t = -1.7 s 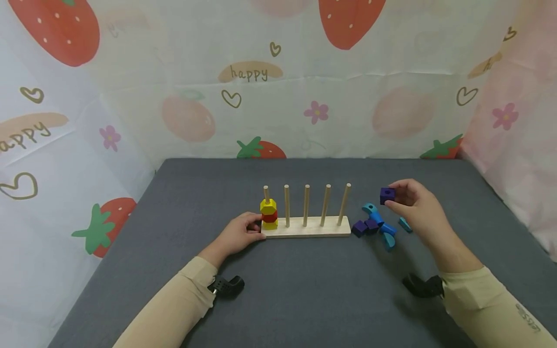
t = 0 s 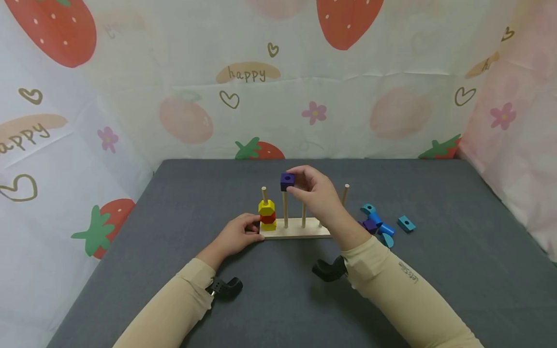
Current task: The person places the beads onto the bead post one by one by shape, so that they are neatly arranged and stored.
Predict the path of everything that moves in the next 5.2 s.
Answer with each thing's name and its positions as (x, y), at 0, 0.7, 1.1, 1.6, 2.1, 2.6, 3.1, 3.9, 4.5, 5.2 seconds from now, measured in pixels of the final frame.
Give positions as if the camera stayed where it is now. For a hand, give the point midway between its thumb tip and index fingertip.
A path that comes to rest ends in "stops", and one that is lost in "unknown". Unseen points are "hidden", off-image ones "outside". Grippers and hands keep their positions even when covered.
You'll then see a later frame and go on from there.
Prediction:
purple cube bead: (287, 181) (285, 184) (284, 187) (285, 201) (285, 214) (285, 219) (285, 220) stops
right hand: (283, 181) (283, 183) (284, 185) (284, 199) (284, 212) (284, 215) (284, 215) (286, 216) stops

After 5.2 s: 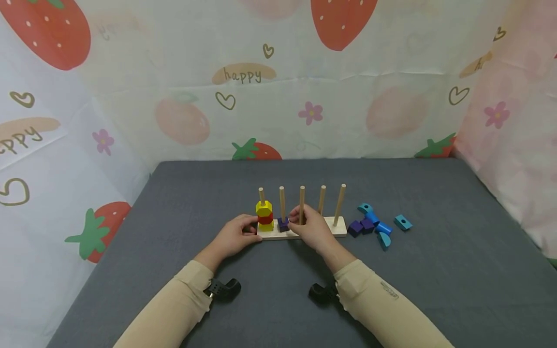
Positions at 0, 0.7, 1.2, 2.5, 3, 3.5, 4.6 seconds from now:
purple cube bead: (355, 228) (355, 228) (355, 228) (355, 232) (352, 224) (359, 207) (339, 178)
right hand: (286, 216) (316, 219) (345, 216) (345, 229) (341, 219) (347, 203) (330, 178)

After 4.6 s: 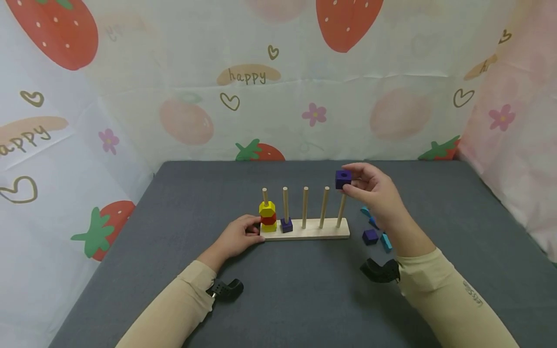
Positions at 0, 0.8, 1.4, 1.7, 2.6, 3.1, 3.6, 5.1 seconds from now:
purple cube bead: (343, 179) (291, 183) (286, 185) (285, 187) (286, 212) (286, 218) stops
right hand: (334, 179) (286, 183) (283, 186) (282, 187) (285, 209) (286, 215) (289, 210) (359, 217)

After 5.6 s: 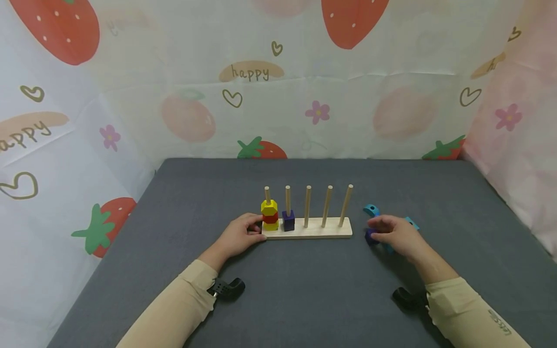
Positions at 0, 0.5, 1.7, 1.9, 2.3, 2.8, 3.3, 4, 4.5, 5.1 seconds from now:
purple cube bead: (372, 236) (373, 238) (370, 223) (372, 218) (375, 197) (350, 181) (310, 182) (289, 185) (287, 193) (287, 207)
right hand: (360, 224) (359, 233) (359, 217) (360, 211) (362, 195) (339, 183) (303, 185) (283, 187) (289, 185) (287, 205)

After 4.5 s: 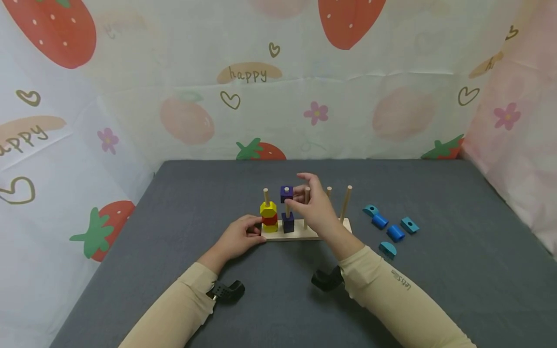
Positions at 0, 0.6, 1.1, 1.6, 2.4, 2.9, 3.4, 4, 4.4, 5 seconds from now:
purple cube bead: (286, 194) (286, 208) stops
blue cylinder bead: (396, 233) (396, 233) (396, 233) (396, 233) (396, 233) (396, 233) (396, 233) (389, 238) (386, 224) (362, 192)
right hand: (287, 186) (286, 206) (286, 209) (290, 206) (328, 214) (377, 209) (379, 220) (375, 232) (371, 218) (349, 189)

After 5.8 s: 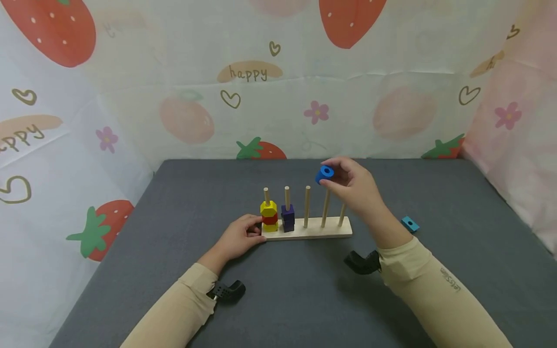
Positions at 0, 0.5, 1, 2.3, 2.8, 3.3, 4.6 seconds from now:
blue cylinder bead: (325, 175) (311, 183) (309, 185) (307, 206) (307, 215) (306, 221) (306, 225)
right hand: (316, 174) (301, 182) (301, 183) (304, 202) (303, 211) (303, 216) (343, 213)

